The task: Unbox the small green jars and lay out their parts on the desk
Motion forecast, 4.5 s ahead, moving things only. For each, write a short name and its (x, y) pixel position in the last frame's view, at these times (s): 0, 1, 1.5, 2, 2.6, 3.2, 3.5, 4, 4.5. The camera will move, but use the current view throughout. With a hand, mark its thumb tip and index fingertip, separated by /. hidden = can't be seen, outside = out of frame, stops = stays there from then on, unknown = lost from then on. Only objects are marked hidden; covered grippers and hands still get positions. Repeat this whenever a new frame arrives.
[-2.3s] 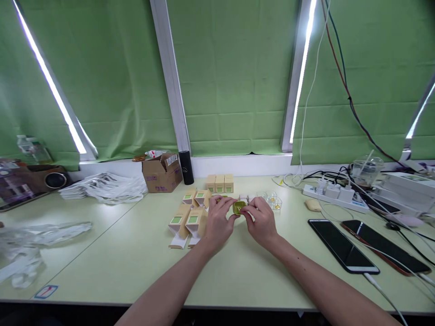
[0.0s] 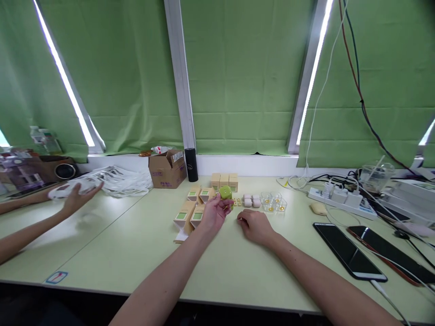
green jar shell: (226, 193) (221, 203) (221, 204) stops
left hand: (222, 193)/(223, 197) (218, 203)/(216, 207) (213, 204)/(215, 207) (210, 209)/(214, 207) (217, 211)/(223, 207) (234, 214)/(237, 218) (236, 217)/(237, 221) (240, 218)/(240, 224) (234, 207)/(237, 210)
right hand: (243, 221)/(239, 222) (242, 221)/(239, 224) (242, 221)/(239, 224) (242, 221)/(239, 224) (242, 221)/(239, 223) (250, 193)/(246, 192) (241, 188)/(237, 179) (239, 187)/(233, 180) (239, 182)/(240, 174)

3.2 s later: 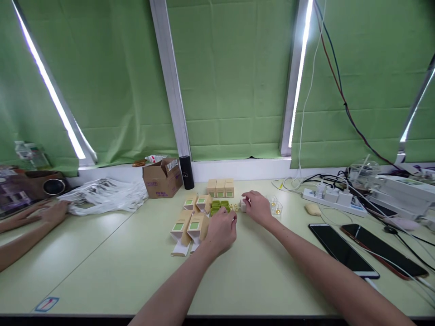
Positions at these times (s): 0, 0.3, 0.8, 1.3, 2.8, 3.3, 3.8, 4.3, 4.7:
small beige carton with green label: (230, 190) (230, 190) (227, 191) (232, 187) (240, 220) (241, 223) (241, 223) (244, 219) (240, 216)
left hand: (231, 222)/(234, 225) (233, 225)/(235, 228) (237, 226)/(237, 232) (231, 215)/(234, 217) (232, 231)/(234, 209) (229, 229)/(231, 209) (232, 230)/(232, 214) (242, 229)/(241, 211) (237, 222)/(239, 206)
right hand: (246, 199)/(242, 197) (237, 194)/(233, 185) (235, 193)/(229, 186) (235, 188)/(236, 181) (249, 222)/(248, 213) (250, 229)/(249, 210) (248, 231)/(246, 210) (247, 225)/(249, 210) (242, 221)/(243, 209)

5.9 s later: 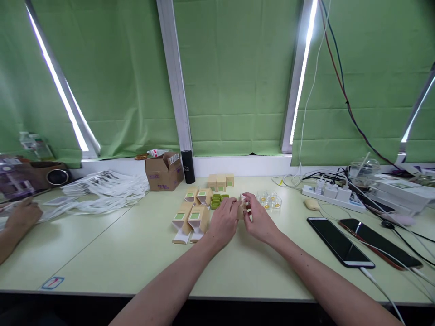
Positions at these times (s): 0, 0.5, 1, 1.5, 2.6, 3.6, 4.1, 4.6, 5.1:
small beige carton with green label: (240, 209) (240, 209) (240, 204) (238, 204) (234, 203) (227, 192) (227, 195) (238, 200) (241, 196)
green jar with white insert: hidden hidden hidden hidden (244, 203) (242, 223) stops
clear plastic jar casing: hidden hidden hidden hidden (248, 205) (242, 228) stops
left hand: (233, 217)/(242, 203) (233, 216)/(241, 202) (237, 213)/(237, 201) (235, 212)/(236, 192) (233, 210)/(240, 193) (224, 192)/(224, 191) (221, 194)/(230, 193) (229, 196)/(232, 193) (240, 206)/(236, 193)
right hand: (244, 213)/(242, 196) (249, 209)/(246, 194) (261, 196)/(260, 186) (256, 205)/(245, 197) (249, 198)/(250, 203) (242, 214)/(244, 217) (242, 209)/(240, 205) (244, 203)/(240, 202) (245, 199)/(243, 199)

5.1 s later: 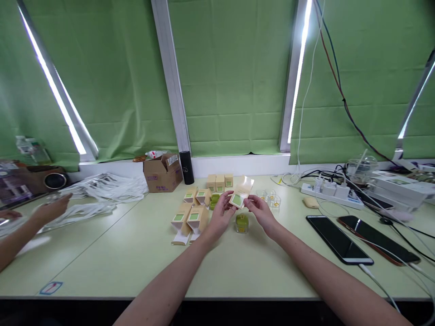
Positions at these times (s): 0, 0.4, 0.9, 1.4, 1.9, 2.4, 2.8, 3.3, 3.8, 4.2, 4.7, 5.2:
left hand: (239, 206)/(235, 193) (238, 207)/(234, 194) (236, 210)/(234, 195) (237, 209)/(234, 195) (238, 205)/(236, 192) (238, 206)/(235, 191) (235, 209)/(235, 191) (232, 211)/(235, 192) (234, 204)/(237, 196) (236, 207)/(237, 197) (234, 202)/(236, 193) (228, 196)/(229, 194)
right hand: (244, 199)/(242, 199) (243, 200)/(242, 199) (242, 202)/(242, 200) (242, 203)/(242, 200) (244, 199)/(242, 200) (243, 200)/(241, 199) (245, 199)/(242, 200) (248, 197)/(243, 201) (247, 197)/(243, 201) (248, 196)/(241, 204) (248, 197)/(243, 202) (253, 192)/(250, 194)

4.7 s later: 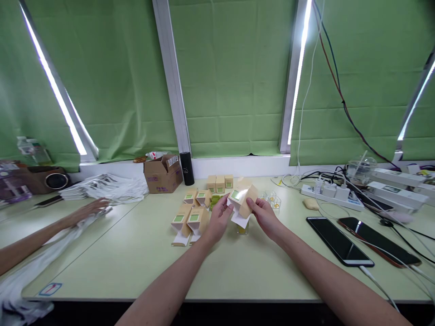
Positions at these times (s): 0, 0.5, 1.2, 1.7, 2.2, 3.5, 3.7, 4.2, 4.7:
small beige carton with green label: (243, 200) (248, 195) (237, 208) (233, 198) (222, 187) (260, 184) stops
green jar with white insert: (241, 229) (241, 229) (241, 229) (241, 229) (241, 229) (241, 229) (241, 229) (238, 209) (238, 207)
clear plastic jar casing: (242, 232) (242, 232) (242, 232) (242, 232) (242, 232) (242, 232) (242, 232) (242, 215) (244, 208)
left hand: (234, 204)/(236, 194) (228, 197)/(230, 195) (231, 205)/(233, 199) (228, 198)/(227, 203) (224, 193)/(226, 194) (230, 220)/(238, 207) (237, 230)/(242, 213) (241, 213)/(238, 206) (236, 216)/(238, 198)
right hand: (249, 198)/(243, 203) (253, 194)/(250, 195) (252, 205)/(241, 200) (244, 201)/(249, 195) (236, 197)/(239, 192) (272, 178)/(270, 174) (259, 187)/(258, 184) (245, 209)/(244, 209) (243, 215)/(245, 202)

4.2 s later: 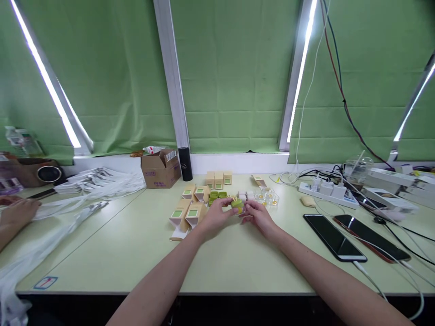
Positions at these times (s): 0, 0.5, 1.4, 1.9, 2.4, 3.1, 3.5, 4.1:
green jar with white insert: (237, 206) (237, 203) (237, 205) (235, 206) (227, 197) stops
clear plastic jar casing: (241, 211) (243, 204) (240, 208) (239, 208) (238, 206) (245, 193) (274, 190) (276, 208)
left hand: (239, 209)/(236, 202) (235, 212)/(236, 194) (234, 200)/(234, 203) (233, 200)/(230, 205) (224, 191)/(222, 197) (218, 193)/(219, 197) stops
right hand: (244, 206)/(243, 206) (242, 211)/(244, 199) (241, 211)/(239, 201) (239, 211)/(237, 203) (240, 213)/(240, 200) (251, 199)/(252, 191) (277, 189)/(276, 191) (288, 211)/(281, 209)

